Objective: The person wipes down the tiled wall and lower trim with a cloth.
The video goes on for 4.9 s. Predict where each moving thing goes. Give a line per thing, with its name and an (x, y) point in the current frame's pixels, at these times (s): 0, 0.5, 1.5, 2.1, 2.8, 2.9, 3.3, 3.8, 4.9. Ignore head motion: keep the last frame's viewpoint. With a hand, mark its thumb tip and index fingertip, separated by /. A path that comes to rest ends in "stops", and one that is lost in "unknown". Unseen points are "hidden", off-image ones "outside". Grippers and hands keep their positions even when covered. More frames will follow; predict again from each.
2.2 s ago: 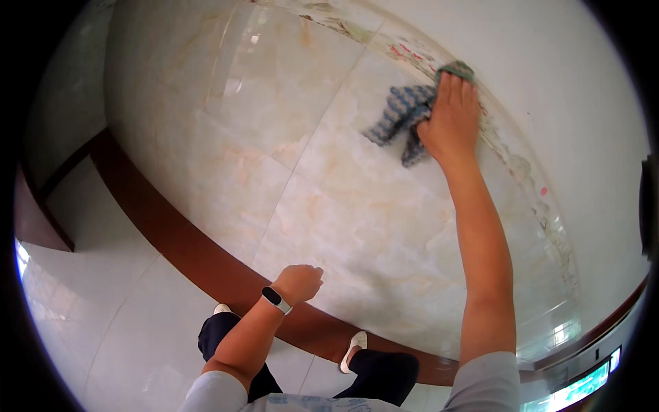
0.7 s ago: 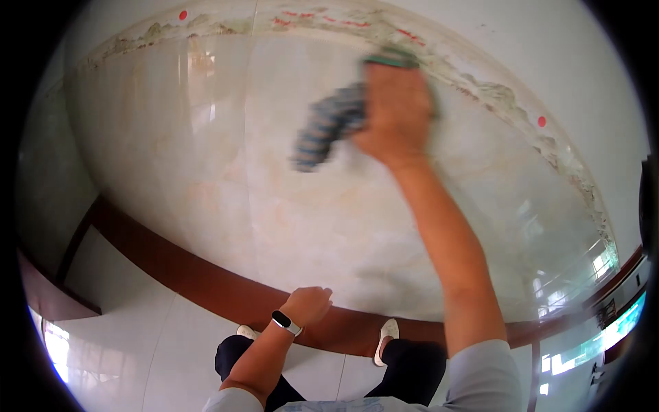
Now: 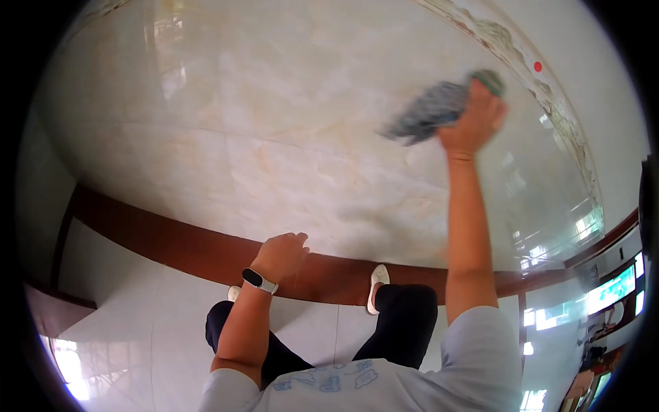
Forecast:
blue-green patterned cloth: (445, 105) (467, 172) (230, 157) (464, 204) (355, 248) (352, 249) (245, 178) (388, 204) (342, 221)
left hand: (305, 250)/(302, 239) (304, 257)/(298, 252) (298, 243)/(295, 235) (300, 258)/(295, 251) (354, 245)/(352, 239) (347, 241)/(349, 239) (238, 171)/(224, 164) (385, 217)/(390, 205) (338, 211)/(329, 212)
right hand: (444, 106)/(473, 78) (486, 168)/(488, 159) (236, 162)/(223, 152) (460, 207)/(469, 207) (376, 240)/(358, 243) (373, 246)/(359, 245) (374, 263)/(366, 259) (352, 282)/(348, 276) (345, 290)/(340, 284)

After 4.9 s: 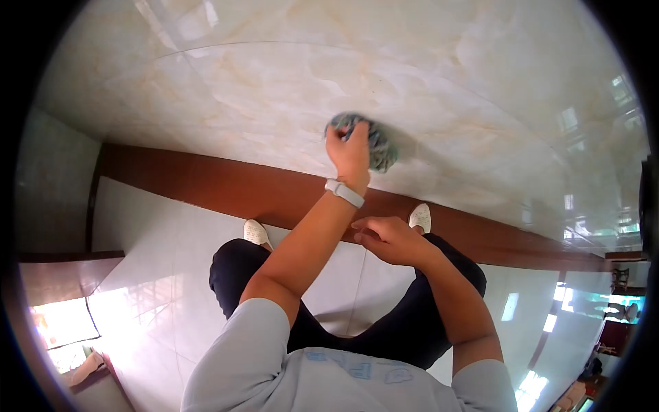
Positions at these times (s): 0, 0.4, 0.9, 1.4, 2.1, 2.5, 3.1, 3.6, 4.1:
blue-green patterned cloth: (367, 139) (375, 117) (368, 125) (374, 126) (374, 116) (344, 150) (369, 52) (267, 147) (234, 87)
left hand: (361, 124)/(349, 126) (366, 96)/(356, 101) (356, 105)/(350, 105) (366, 104)/(358, 112) (370, 95)/(360, 100) (327, 128)/(321, 131) (393, 66)/(376, 50) (254, 141)/(254, 145) (250, 81)/(222, 82)

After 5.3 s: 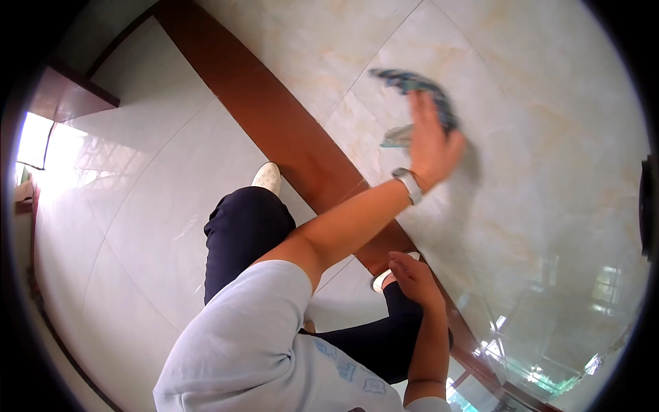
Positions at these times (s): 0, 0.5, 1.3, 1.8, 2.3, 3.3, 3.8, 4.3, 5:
blue-green patterned cloth: (420, 100) (334, 110) (376, 139) (357, 145) (419, 105) (429, 82) (346, 190) (411, 77) (410, 85)
left hand: (453, 131)/(423, 93) (345, 112)/(327, 109) (379, 142)/(383, 139) (356, 138)/(363, 139) (435, 143)/(425, 119) (441, 119)/(440, 92) (343, 173)/(341, 176) (434, 100)/(428, 81) (439, 113)/(436, 89)

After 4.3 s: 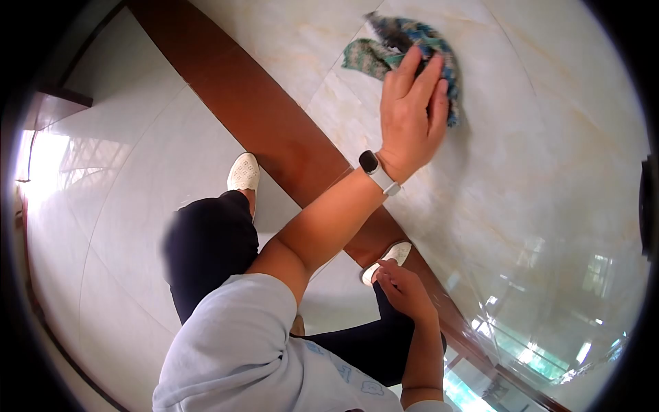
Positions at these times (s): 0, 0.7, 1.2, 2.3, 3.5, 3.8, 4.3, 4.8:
blue-green patterned cloth: (410, 54) (408, 64) (316, 108) (333, 136) (385, 208) (412, 214) (389, 222) (419, 259)
left hand: (439, 84)/(432, 59) (445, 101)/(443, 70) (321, 103)/(312, 100) (342, 135)/(336, 132) (391, 207)/(395, 205) (406, 222)/(409, 211) (400, 216)/(401, 211) (397, 306)/(411, 280)
right hand: (384, 276)/(382, 264) (379, 277)/(378, 263) (378, 277)/(379, 264) (382, 280)/(383, 267) (386, 284)/(388, 268) (398, 289)/(400, 275) (414, 289)/(431, 261) (420, 265)/(427, 254)

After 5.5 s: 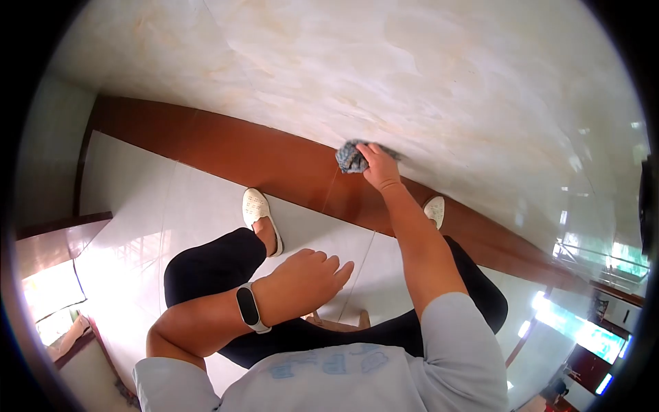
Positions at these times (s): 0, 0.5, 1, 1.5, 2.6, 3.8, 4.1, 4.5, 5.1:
blue-green patterned cloth: (352, 157) (414, 168) (391, 106) (355, 163) (433, 189) (464, 187) (505, 205) hidden (468, 193)
left hand: (333, 288)/(344, 266) (338, 284)/(347, 265) (336, 288)/(343, 269) (333, 282)/(345, 261) (368, 279)/(375, 262) (363, 269)/(367, 253) (377, 276)/(381, 260) (371, 285)/(377, 267) (347, 281)/(352, 263)
right hand: (366, 164)/(359, 150) (415, 184)/(428, 172) (405, 126)/(406, 99) (366, 167)/(359, 156) (448, 191)/(450, 182) (468, 191)/(476, 182) (511, 215)/(514, 211) unknown

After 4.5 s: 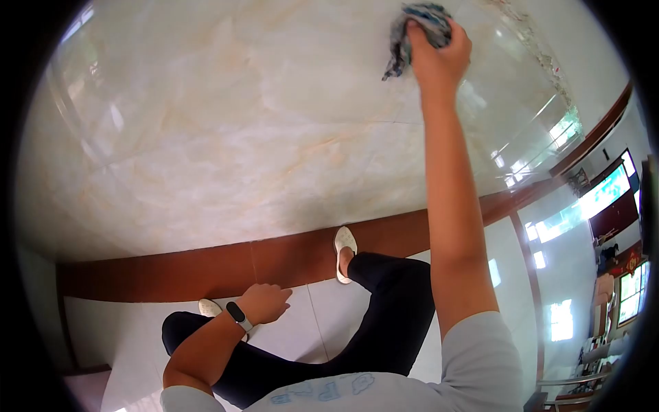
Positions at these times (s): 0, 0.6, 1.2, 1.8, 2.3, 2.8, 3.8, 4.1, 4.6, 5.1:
blue-green patterned cloth: (418, 33) (337, 208) (341, 128) (341, 227) (344, 191) (322, 228) (350, 207) (318, 212) (291, 225) (237, 244)
left hand: (286, 308)/(285, 295) (271, 315)/(269, 302) (270, 319)/(269, 306) (275, 323)/(274, 310) (277, 317)/(279, 304) (276, 313)/(276, 299) (307, 249)/(308, 228) (283, 218)/(290, 211) (291, 218)/(306, 220) (237, 239)/(244, 238)
right hand: (416, 27)/(440, 23) (341, 201)/(344, 198) (329, 136)/(340, 121) (350, 221)/(353, 219) (338, 190)/(359, 189) (323, 225)/(326, 221) (349, 217)/(358, 204) (314, 218)/(314, 205) (289, 234)/(283, 224) (303, 293)/(300, 288)

